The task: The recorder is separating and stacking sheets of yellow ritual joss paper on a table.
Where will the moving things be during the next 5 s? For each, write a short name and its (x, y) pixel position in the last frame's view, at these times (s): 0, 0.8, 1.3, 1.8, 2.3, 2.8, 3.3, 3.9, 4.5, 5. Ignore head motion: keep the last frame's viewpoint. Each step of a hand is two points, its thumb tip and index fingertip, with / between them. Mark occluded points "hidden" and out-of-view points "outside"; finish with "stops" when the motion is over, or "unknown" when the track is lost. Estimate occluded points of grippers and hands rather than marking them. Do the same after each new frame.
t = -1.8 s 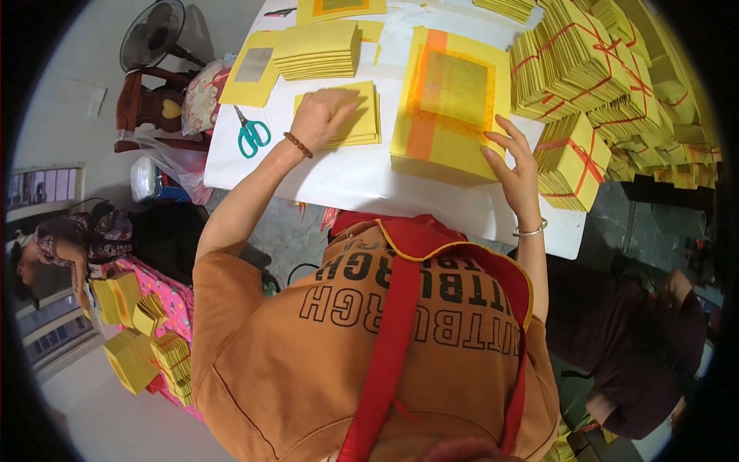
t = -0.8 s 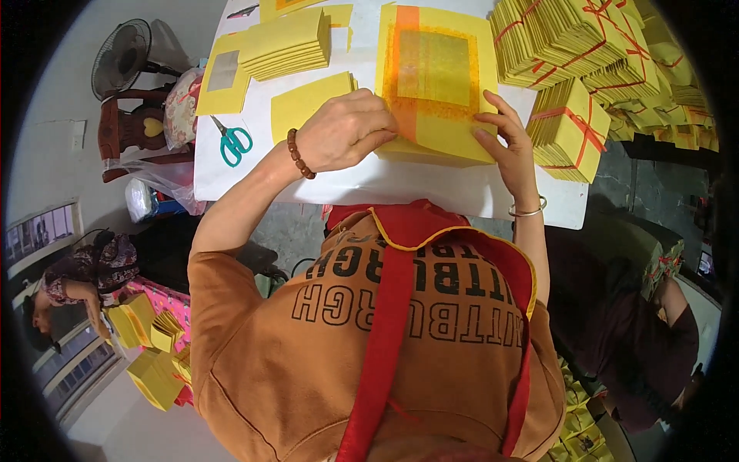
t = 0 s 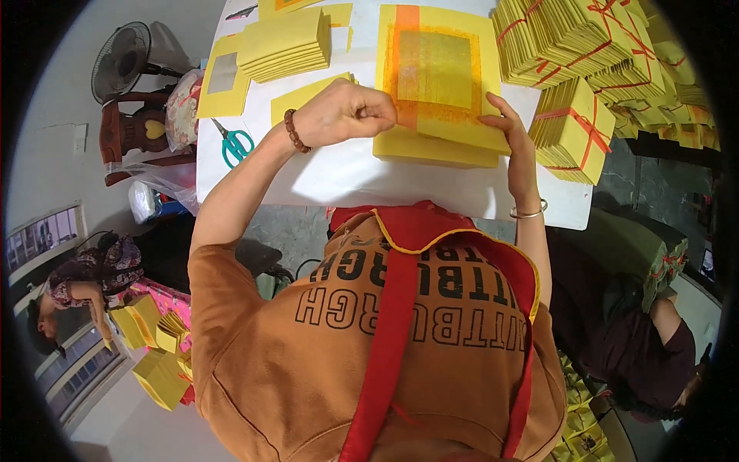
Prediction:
left hand: (381, 126)/(381, 125) (381, 116)/(381, 124) (381, 115)/(380, 125) (381, 114)/(379, 126) (386, 121)/(384, 127) (402, 137)/(403, 129) (399, 105)/(399, 105) (397, 111)/(397, 111) (406, 161)/(431, 129) (412, 122)/(407, 116)
right hand: (512, 124)/(483, 111) (472, 170)/(478, 116) (469, 171)/(477, 115) (470, 170)/(477, 114) (475, 157)/(477, 119) (502, 111)/(481, 107) (479, 124)/(482, 103) (482, 130)/(484, 101) (483, 120)/(485, 103) (487, 118)/(487, 94)

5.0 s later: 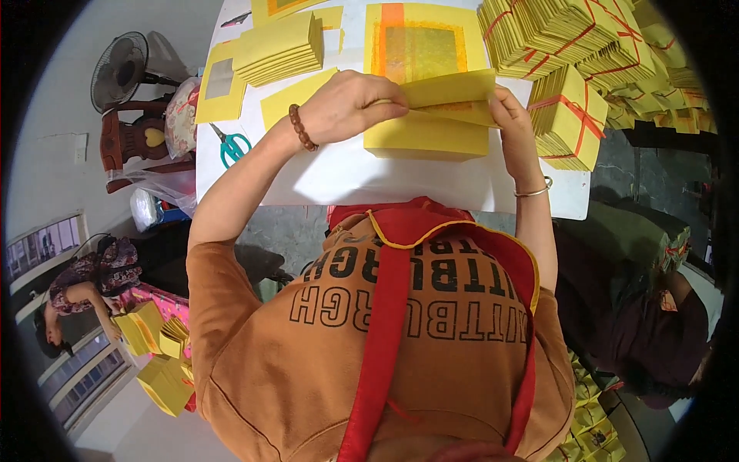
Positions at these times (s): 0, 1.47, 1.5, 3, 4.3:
left hand: (402, 114)/(397, 109) (381, 144)/(399, 122) (382, 141)/(398, 122) (383, 131)/(383, 128) (382, 129)/(383, 125)
right hand: (477, 109)/(477, 85) (471, 121)/(473, 87) (470, 123)/(473, 87) (464, 131)/(472, 85) (451, 153)/(479, 79)

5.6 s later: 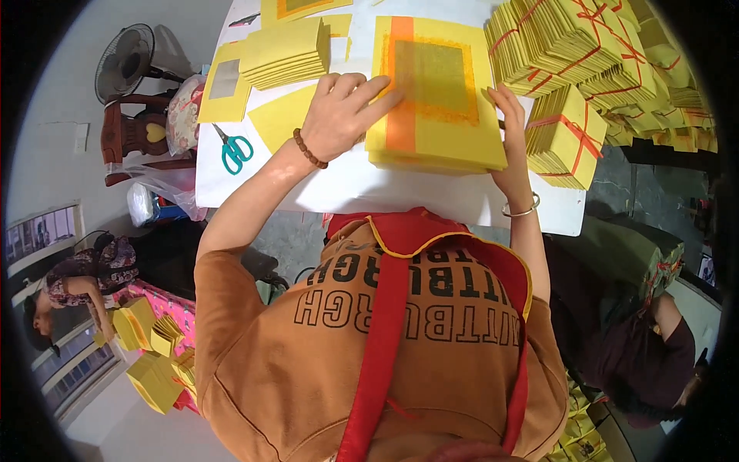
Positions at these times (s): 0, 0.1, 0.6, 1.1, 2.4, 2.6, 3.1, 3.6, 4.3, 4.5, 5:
yellow joss paper sheets with gold foil: (434, 92) (438, 103) (444, 109) (430, 96) (433, 93) (431, 93) (428, 92) (282, 78) (320, 115) hidden hidden
stack of folded yellow joss paper: (283, 118) (283, 118) (283, 118) (283, 118) (283, 118) (283, 118) (283, 118) (283, 118) (322, 120) (323, 120) (325, 130)
left hand: (366, 116)/(394, 94) (369, 124)/(397, 107) (383, 110)/(380, 114) (382, 92)/(367, 111) (436, 135)/(444, 92) (436, 139)/(443, 87) (437, 127)/(451, 100) (254, 124)/(258, 82) (315, 143)/(310, 114) (302, 134)/(280, 119) (297, 147)/(298, 114)
right hand: (475, 129)/(484, 96) (481, 140)/(485, 108) (467, 157)/(467, 135) (474, 124)/(475, 103) (432, 138)/(454, 90) (422, 142)/(452, 98) (461, 128)/(473, 84) (332, 199)/(319, 171) (344, 130)/(358, 112) (348, 131)/(360, 114) (340, 145)/(386, 108)

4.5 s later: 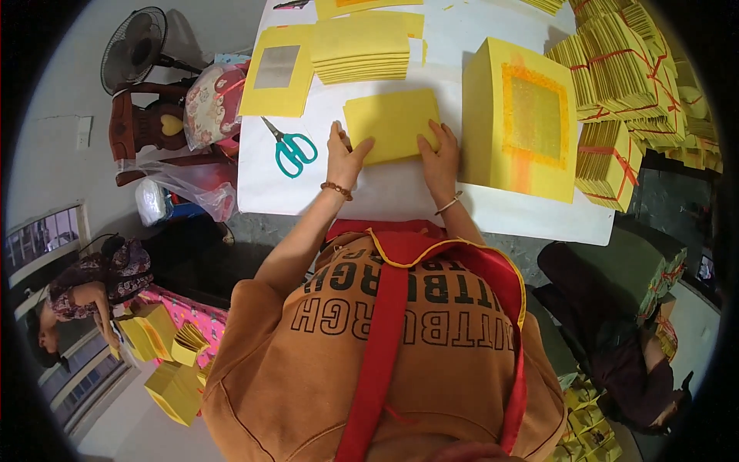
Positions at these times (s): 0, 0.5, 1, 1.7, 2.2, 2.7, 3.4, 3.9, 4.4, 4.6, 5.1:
stack of folded yellow joss paper: (391, 125) (398, 137) (393, 139) (391, 131) (399, 149) (378, 137) (382, 143) (370, 128) (382, 112) (385, 109) (380, 112)
left hand: (371, 139)/(343, 119) (369, 153)/(370, 117) (370, 160)/(356, 104) (371, 149)/(352, 72) (375, 157)/(391, 126) (308, 140)/(332, 101) (364, 159)/(358, 128) (372, 138)/(368, 123) (357, 120)/(340, 111) (363, 119)/(336, 103) (359, 126)/(339, 100)
right hand: (419, 139)/(430, 122) (418, 155)/(460, 121) (403, 176)/(435, 125) (402, 159)/(430, 122) (402, 162)/(425, 124) (417, 140)/(425, 123) (380, 163)/(401, 112) (409, 145)/(436, 133) (409, 128)/(420, 107) (411, 125)/(431, 102) (405, 131)/(424, 104)

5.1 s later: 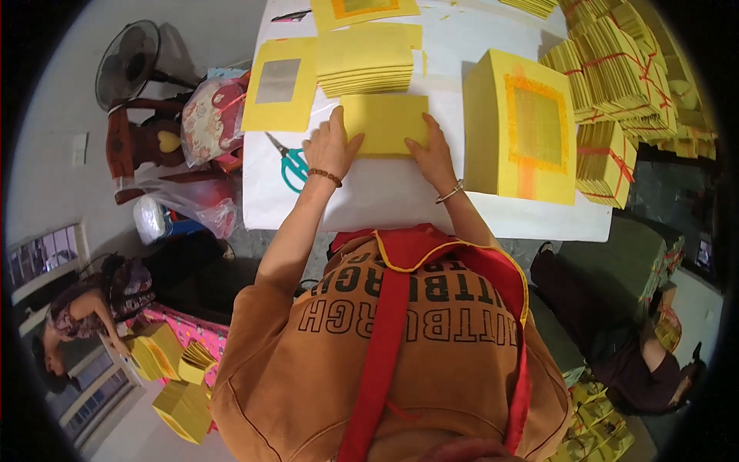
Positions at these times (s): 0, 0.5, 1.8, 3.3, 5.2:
yellow joss paper sheets with gold foil: (535, 125) (535, 125) (543, 138) (547, 135) (546, 133)
left hand: (362, 139)/(340, 114) (393, 156)/(398, 124) (497, 189)/(513, 171) (498, 157)/(494, 153) (484, 121)/(466, 89)
right hand: (407, 141)/(424, 114) (399, 156)/(418, 126) (570, 162)/(553, 158) (578, 167)/(556, 156) (551, 151)/(553, 132)

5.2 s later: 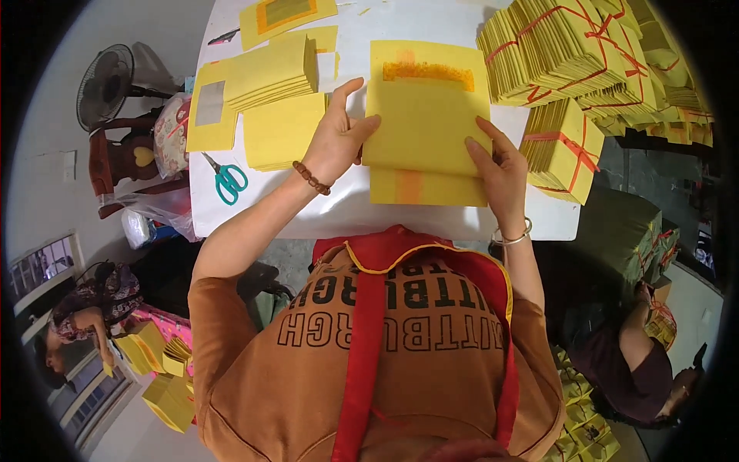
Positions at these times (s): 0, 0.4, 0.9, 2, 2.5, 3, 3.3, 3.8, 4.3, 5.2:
yellow joss paper sheets with gold foil: (425, 127) (432, 126) (436, 125) (354, 150) (275, 143) (283, 143) stops
left hand: (376, 121)/(361, 89) (376, 123)/(366, 83) (439, 165)/(457, 133) (384, 135)/(407, 103) (287, 142)/(296, 117) (310, 164)/(308, 131) (309, 162)/(307, 126) (369, 181)/(377, 157) (385, 181)/(385, 175) (382, 159)/(381, 160)
right hand: (469, 144)/(476, 122) (471, 140)/(480, 120) (469, 143)/(477, 123) (525, 172)/(535, 128) (482, 172)/(475, 149) (471, 173)/(469, 153) (474, 169)/(472, 150) (473, 165)/(474, 147) (509, 162)/(476, 147) (467, 176)/(471, 152)

